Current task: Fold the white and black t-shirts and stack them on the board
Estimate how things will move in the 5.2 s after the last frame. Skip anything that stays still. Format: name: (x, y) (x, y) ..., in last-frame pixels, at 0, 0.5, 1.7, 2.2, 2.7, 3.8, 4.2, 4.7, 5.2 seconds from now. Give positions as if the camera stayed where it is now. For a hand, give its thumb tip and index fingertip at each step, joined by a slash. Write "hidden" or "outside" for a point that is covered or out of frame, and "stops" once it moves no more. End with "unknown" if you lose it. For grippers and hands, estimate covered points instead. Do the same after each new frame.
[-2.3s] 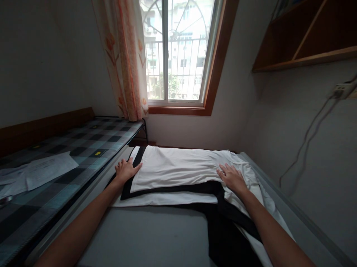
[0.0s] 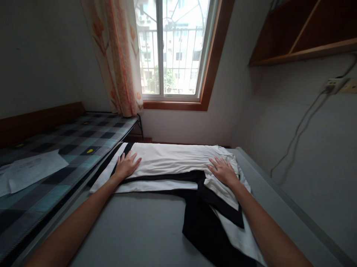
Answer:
left hand: (141, 160)/(137, 154) (142, 163)/(142, 157) (147, 170)/(150, 161) (148, 170)/(149, 161) (148, 170)/(149, 161) (148, 170)/(149, 161) (183, 170)/(185, 166) (206, 192)/(211, 185) (215, 180)/(214, 182)
right hand: (209, 166)/(209, 159) (210, 167)/(211, 161) (224, 166)/(222, 161) (223, 167)/(222, 163) (223, 167)/(221, 163) (223, 167)/(221, 163) (227, 164)/(224, 161) (238, 162)/(232, 161) (231, 160)/(227, 163)

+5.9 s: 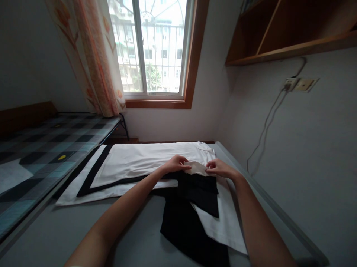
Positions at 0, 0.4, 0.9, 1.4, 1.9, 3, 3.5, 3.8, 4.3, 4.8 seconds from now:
left hand: (192, 168)/(189, 167) (185, 158)/(184, 154) (182, 155)/(183, 152) (185, 164)/(186, 162) (184, 160)/(185, 156) (187, 167)/(185, 169) (186, 167)/(186, 170) (182, 167)/(185, 168) (123, 164)/(125, 159) (117, 165)/(118, 160)
right hand: (205, 173)/(207, 172) (205, 154)/(202, 153) (200, 156)/(202, 143) (201, 159)/(200, 161) (194, 162)/(194, 159) (210, 162)/(210, 162) (212, 160)/(213, 162) (211, 161)/(212, 162) (201, 161)/(201, 159) (202, 162)/(201, 159)

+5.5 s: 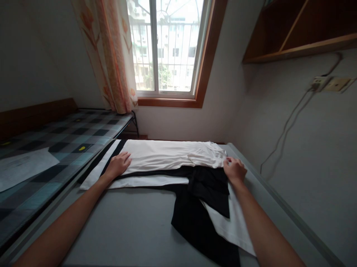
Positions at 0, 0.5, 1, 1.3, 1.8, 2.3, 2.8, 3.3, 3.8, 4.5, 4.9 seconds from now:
white t-shirt: (172, 154) (173, 155) (173, 155) (171, 158) (170, 166) stops
pile of black and white t-shirts: (186, 180) (186, 181) (185, 182) (185, 188) (186, 206) (189, 214) stops
left hand: (130, 159)/(131, 155) (132, 159)/(130, 152) (130, 162)/(129, 155) (127, 165)/(127, 158) (120, 177)/(122, 167) (118, 179)/(120, 169) (132, 167)/(133, 161) (132, 168)/(133, 161) (131, 168)/(133, 161) (134, 154)/(133, 149) (138, 149)/(136, 148)
right hand: (227, 160)/(227, 159) (219, 161)/(223, 161) (221, 166)/(223, 167) (225, 172)/(227, 172) (233, 186)/(234, 184) (234, 181)/(237, 176) (208, 169)/(207, 169) (206, 167)/(205, 166) (209, 167)/(206, 166) (203, 158)/(204, 156) (201, 154)/(202, 152)

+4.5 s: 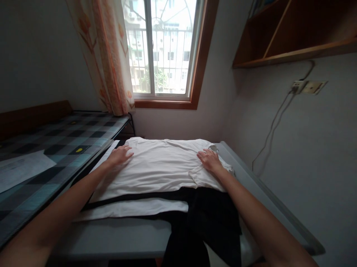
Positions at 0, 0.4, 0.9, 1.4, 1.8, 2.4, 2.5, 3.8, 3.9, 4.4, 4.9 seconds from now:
white t-shirt: (166, 165) (167, 166) (169, 167) (170, 167) (169, 167) (169, 166) (169, 166) (168, 165) (168, 165) (168, 168) (166, 185)
pile of black and white t-shirts: (186, 205) (186, 205) (186, 205) (186, 205) (186, 205) (186, 205) (186, 205) (186, 205) (186, 205) (188, 213) (190, 241)
left hand: (133, 153)/(132, 149) (136, 149)/(134, 148) (143, 148)/(141, 142) (143, 149)/(141, 143) (142, 150)/(139, 145) (135, 150)/(128, 145) (135, 150)/(128, 145) (123, 151)/(113, 153) (124, 151)/(116, 153) (121, 155)/(116, 158) (113, 166)/(107, 169)
right hand: (198, 156)/(199, 153) (196, 152)/(197, 150) (196, 150)/(196, 148) (197, 151)/(196, 148) (198, 152)/(197, 148) (197, 152)/(201, 147) (198, 152)/(201, 147) (211, 152)/(215, 152) (212, 152)/(214, 152) (215, 154)/(214, 155) (219, 166)/(219, 167)

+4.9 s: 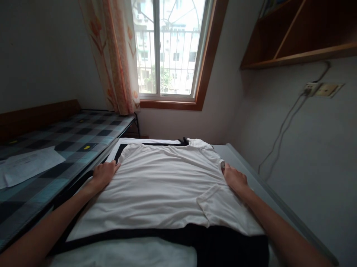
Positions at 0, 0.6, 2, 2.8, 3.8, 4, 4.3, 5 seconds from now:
pile of black and white t-shirts: (194, 243) (99, 178) stops
left hand: (119, 164)/(113, 167) (147, 158)/(147, 152) (147, 158)/(147, 152) (171, 152)/(172, 151) (195, 152)/(193, 149) (192, 158)/(195, 151) (195, 152)/(194, 152) (193, 154)/(196, 153)
right hand: (225, 168)/(225, 170) (211, 149)/(211, 149) (201, 141)/(202, 141) (213, 148)/(215, 146) (207, 151)/(211, 146) (205, 156)/(206, 147) (204, 156)/(206, 146) (203, 150)/(200, 149)

